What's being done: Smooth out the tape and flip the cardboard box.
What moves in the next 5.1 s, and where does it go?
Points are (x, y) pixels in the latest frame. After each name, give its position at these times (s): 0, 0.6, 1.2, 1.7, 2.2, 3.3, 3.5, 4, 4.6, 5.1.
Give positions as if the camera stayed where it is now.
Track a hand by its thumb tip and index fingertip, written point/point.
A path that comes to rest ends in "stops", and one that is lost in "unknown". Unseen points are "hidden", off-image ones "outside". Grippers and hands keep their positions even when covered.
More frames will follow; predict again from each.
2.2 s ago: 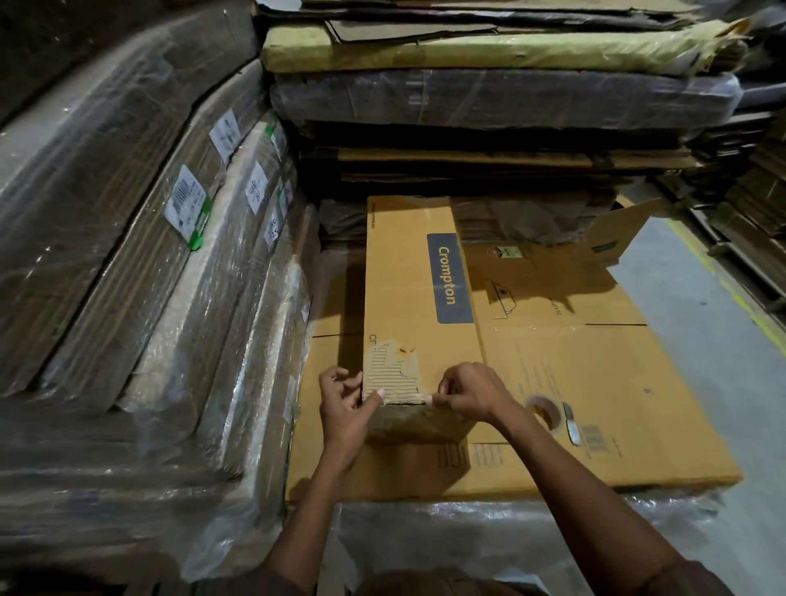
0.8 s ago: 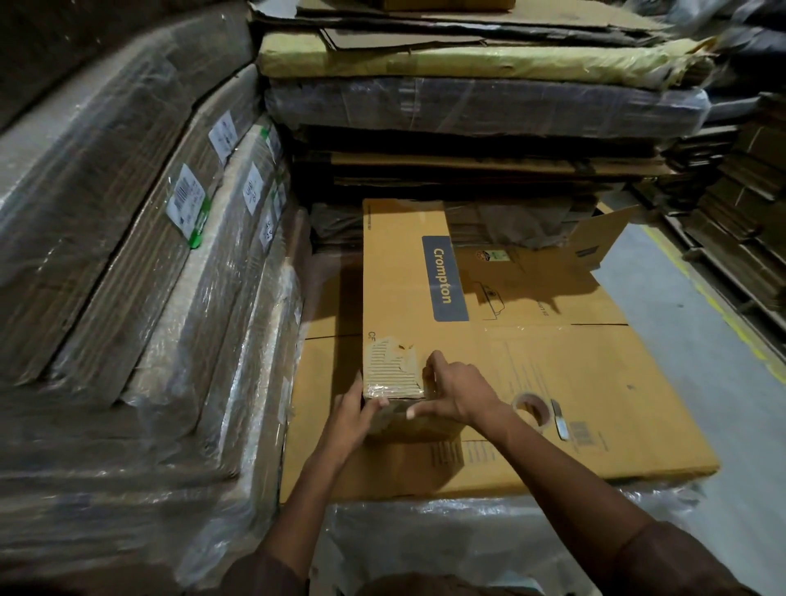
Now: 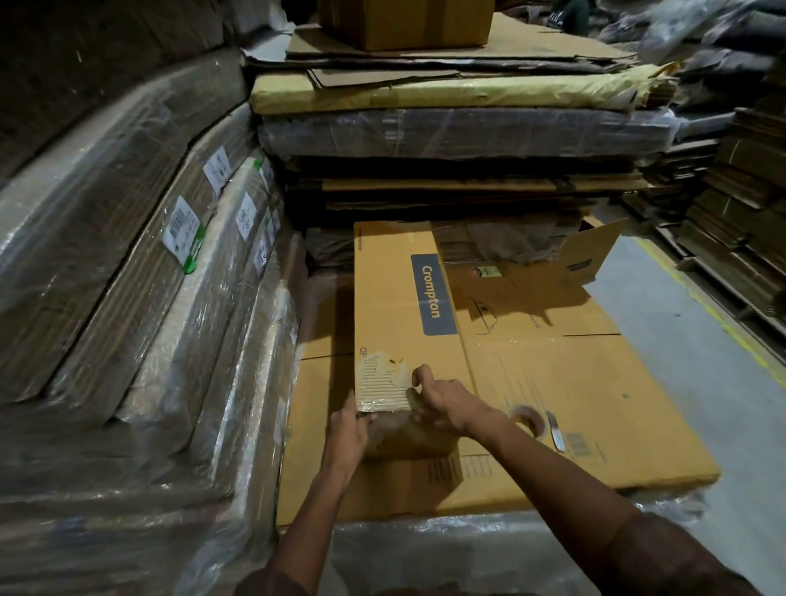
yellow Crompton cardboard box: (407, 329) (410, 333) (413, 330) (416, 327) (433, 335) (446, 346) (440, 344) (439, 330) (449, 319) (452, 315)
roll of clear tape: (527, 421) (527, 421) (527, 421) (527, 421) (527, 421) (527, 421) (527, 421) (527, 421) (527, 421) (548, 416)
left hand: (370, 417)/(364, 392) (361, 388)/(355, 350) (353, 391)/(379, 347) (462, 402)/(460, 395) (432, 370)/(442, 373) (404, 355)/(389, 341) (400, 356)/(356, 352) (422, 362)/(388, 373) (472, 356)/(453, 328) (498, 370)/(485, 352)
right hand: (417, 414)/(417, 386) (419, 419)/(416, 387) (428, 393)/(425, 349) (447, 349)/(441, 314) (470, 382)/(437, 334) (425, 370)/(462, 331) (430, 370)/(455, 325) (461, 337)/(469, 324) (524, 425)/(524, 424) (548, 438)/(548, 436)

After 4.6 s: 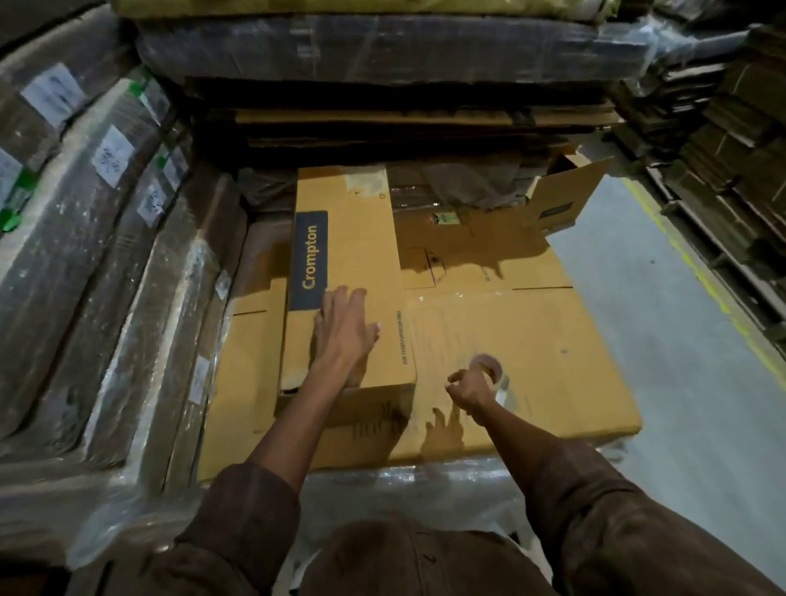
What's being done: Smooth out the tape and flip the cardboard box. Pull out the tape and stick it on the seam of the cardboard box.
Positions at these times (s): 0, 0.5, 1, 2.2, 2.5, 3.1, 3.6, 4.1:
yellow Crompton cardboard box: (346, 283) (362, 275) (309, 345) stops
roll of clear tape: (486, 371) (483, 369) (422, 311) (289, 303) (300, 330) (316, 292) stops
left hand: (380, 322)/(362, 290) (407, 336)/(397, 316) (358, 283)/(365, 295) (291, 279)/(289, 262) (296, 292)/(300, 257) (301, 278)/(309, 284) (310, 290)/(328, 284) (310, 279)/(328, 279)
right hand: (447, 386)/(450, 384) (475, 397)/(477, 394) (418, 305)/(432, 291) (313, 308)/(321, 284) (331, 320)/(317, 303) (354, 218)/(344, 255) (383, 200)/(343, 262) (403, 200)/(355, 264)

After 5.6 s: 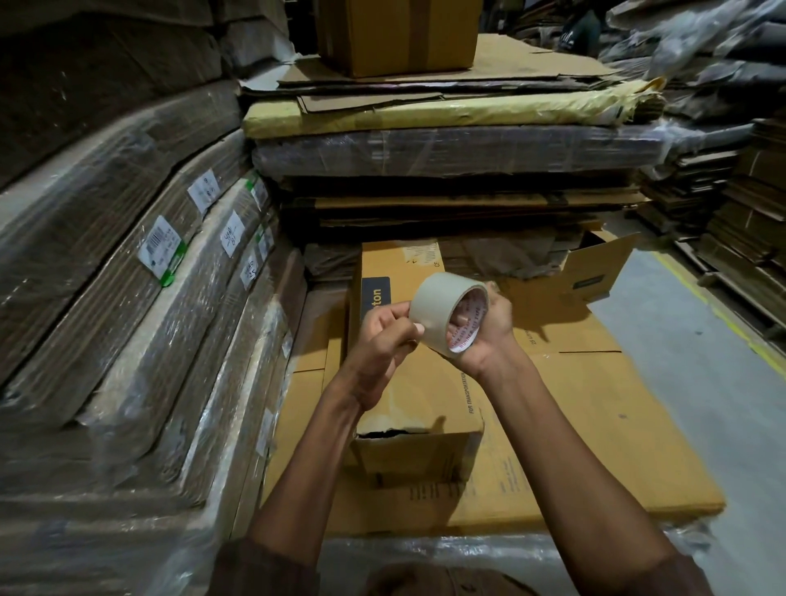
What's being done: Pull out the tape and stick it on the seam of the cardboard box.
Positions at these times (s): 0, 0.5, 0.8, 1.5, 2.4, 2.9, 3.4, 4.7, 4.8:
roll of clear tape: (450, 315) (461, 314) (457, 315) (433, 313) (419, 332) (419, 334) (412, 336) (396, 320) (400, 330)
left hand: (422, 331)/(439, 329) (435, 331)/(453, 318) (431, 328)/(454, 318) (418, 340)/(416, 320) (412, 327)/(405, 327) (398, 330)/(397, 332) (394, 301)/(401, 324) (355, 259)/(379, 291) (381, 256)/(400, 295)
right hand: (487, 283)/(439, 294) (467, 299)/(451, 300) (468, 304)/(451, 301) (467, 271)/(436, 292) (434, 335)/(424, 318) (449, 327)/(433, 323) (438, 326)/(423, 330) (421, 311)/(413, 314) (424, 317)/(411, 324)

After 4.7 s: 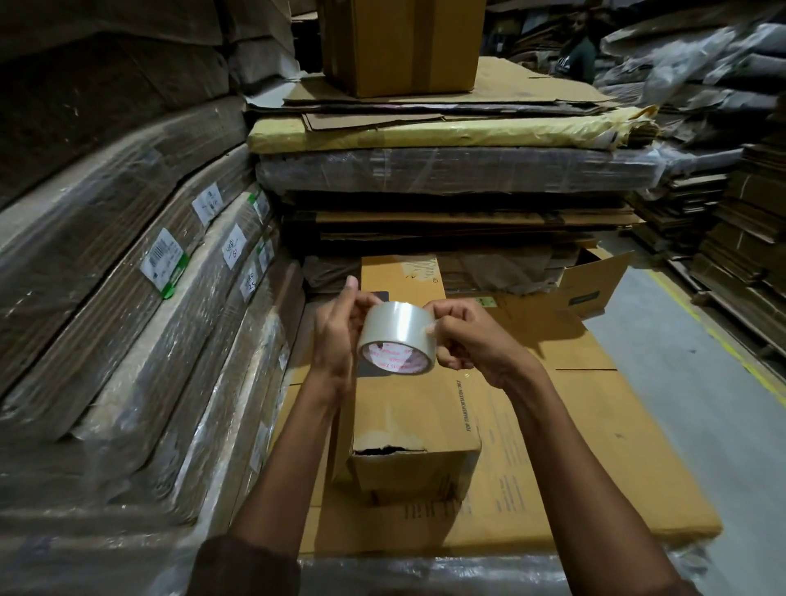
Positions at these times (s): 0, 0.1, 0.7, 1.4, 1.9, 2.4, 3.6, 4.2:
roll of clear tape: (397, 338) (400, 348) (407, 342) (403, 348) (399, 340) (416, 272) (402, 270) (402, 269)
left hand: (358, 277)/(380, 309) (383, 275)/(401, 313) (404, 260)/(405, 313) (400, 272)/(400, 319) (386, 271)/(388, 306) (413, 291)/(408, 287) (381, 278)/(386, 279) (391, 275)/(383, 273)
right hand: (421, 330)/(414, 333) (424, 335)/(411, 342) (422, 333)/(421, 350) (419, 337)/(422, 354) (426, 344)/(400, 339) (425, 297)/(421, 281) (408, 287)/(404, 274) (407, 286)/(401, 276)

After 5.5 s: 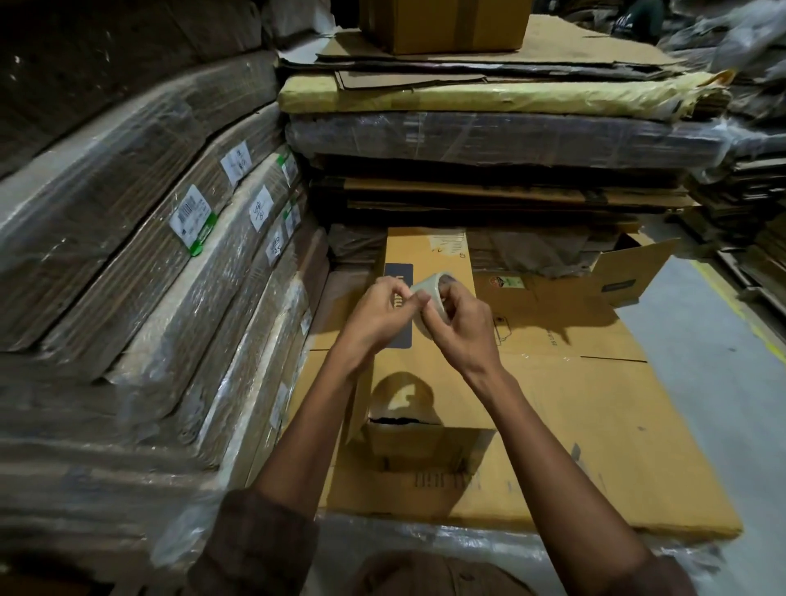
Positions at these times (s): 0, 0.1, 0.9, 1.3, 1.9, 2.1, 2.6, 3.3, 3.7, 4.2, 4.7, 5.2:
roll of clear tape: (432, 301) (422, 309) (417, 343) (420, 366) (451, 396) (440, 397) (459, 400) (465, 416) (482, 422) (474, 424) (543, 408) (594, 511)
left hand: (427, 291)/(414, 305) (407, 293)/(398, 301) (380, 300)/(358, 283) (384, 322)/(376, 325) (373, 364)/(373, 364) (362, 378)/(361, 374) (385, 383)/(375, 389) (383, 396)/(367, 400) (383, 402)/(368, 406) (379, 411)/(363, 417) (468, 335)/(456, 341) (563, 410)/(568, 415)
right hand: (424, 298)/(435, 307) (413, 306)/(420, 306) (396, 331)/(405, 341) (407, 357)/(417, 367) (416, 386)/(432, 378) (407, 392)/(428, 387) (423, 395)/(438, 395) (433, 397)/(464, 408) (441, 413)/(461, 400) (436, 414)/(455, 395) (526, 384)/(533, 398) (590, 489)/(599, 503)

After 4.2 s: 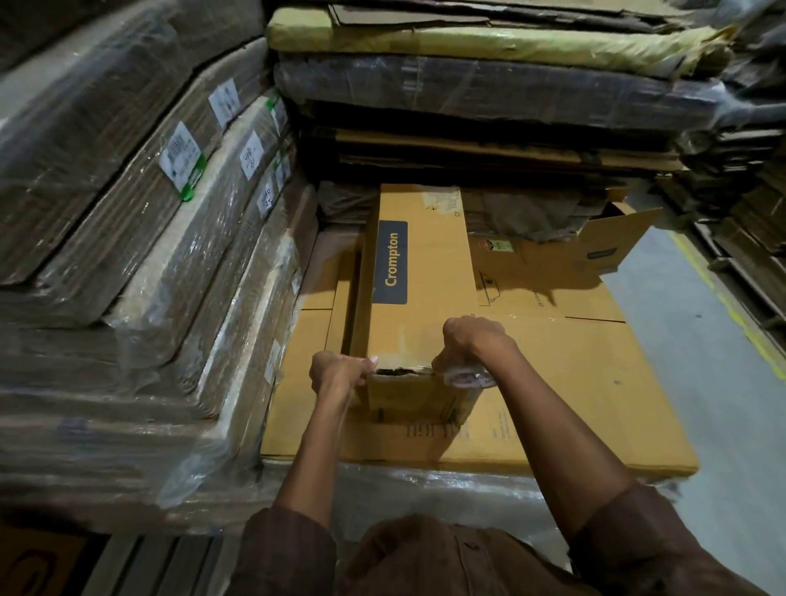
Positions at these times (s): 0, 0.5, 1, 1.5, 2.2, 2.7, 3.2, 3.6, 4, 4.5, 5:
roll of clear tape: (470, 371) (537, 355) (575, 449) (546, 507) (535, 511) (532, 515) stops
small metal cutter blade: (557, 410) (557, 410) (557, 410) (557, 410) (557, 410) (557, 410) (557, 410) (557, 410) (559, 408) (544, 470) (536, 494)
left hand: (379, 360)/(363, 366) (468, 285)/(457, 291) (551, 362)/(556, 365) (515, 433)/(516, 432) (515, 442)/(511, 418) (494, 427)/(507, 420) (524, 487)/(507, 492) (524, 499)/(518, 499) stops
right hand: (434, 362)/(452, 345) (522, 333)/(527, 346) (572, 430)/(580, 442) (535, 484)/(542, 497) (528, 491)/(532, 502) (525, 494)/(527, 511) (533, 492)/(525, 507) (551, 498)/(548, 504) (551, 410)/(561, 417) (554, 488)/(542, 471) (563, 507)/(543, 492)

